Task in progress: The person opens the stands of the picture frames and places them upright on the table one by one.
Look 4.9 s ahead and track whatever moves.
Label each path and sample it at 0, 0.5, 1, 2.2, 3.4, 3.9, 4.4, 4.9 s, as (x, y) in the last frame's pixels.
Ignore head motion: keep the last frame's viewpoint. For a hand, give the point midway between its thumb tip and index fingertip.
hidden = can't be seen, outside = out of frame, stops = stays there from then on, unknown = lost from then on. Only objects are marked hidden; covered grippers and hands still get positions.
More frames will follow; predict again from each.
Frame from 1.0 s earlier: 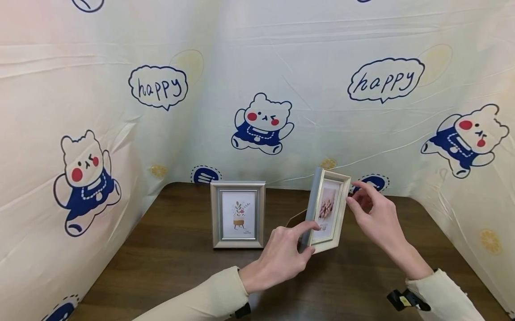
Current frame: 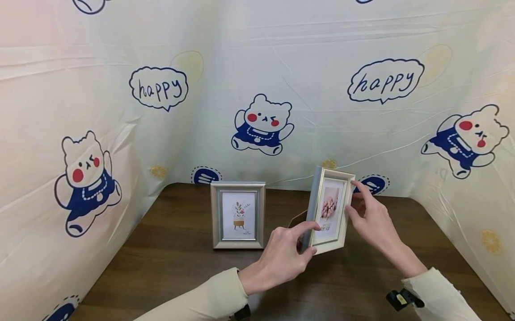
left hand: (312, 240) (312, 241) (310, 239) (303, 238) (296, 239) (294, 238) stops

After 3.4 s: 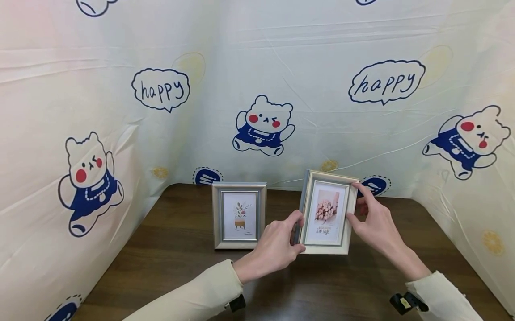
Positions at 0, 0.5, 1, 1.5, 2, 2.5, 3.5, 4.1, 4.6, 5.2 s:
picture frame with pink flower print: (327, 213) (326, 214) (326, 215) (325, 216) (323, 217) (321, 218) (318, 222) stops
left hand: (297, 239) (295, 239) (293, 239) (291, 239) (290, 239) (287, 237) (284, 238) (284, 237) (283, 234) (281, 233)
right hand: (343, 200) (343, 201) (344, 202) (345, 200) (343, 202) (340, 202) (337, 207) stops

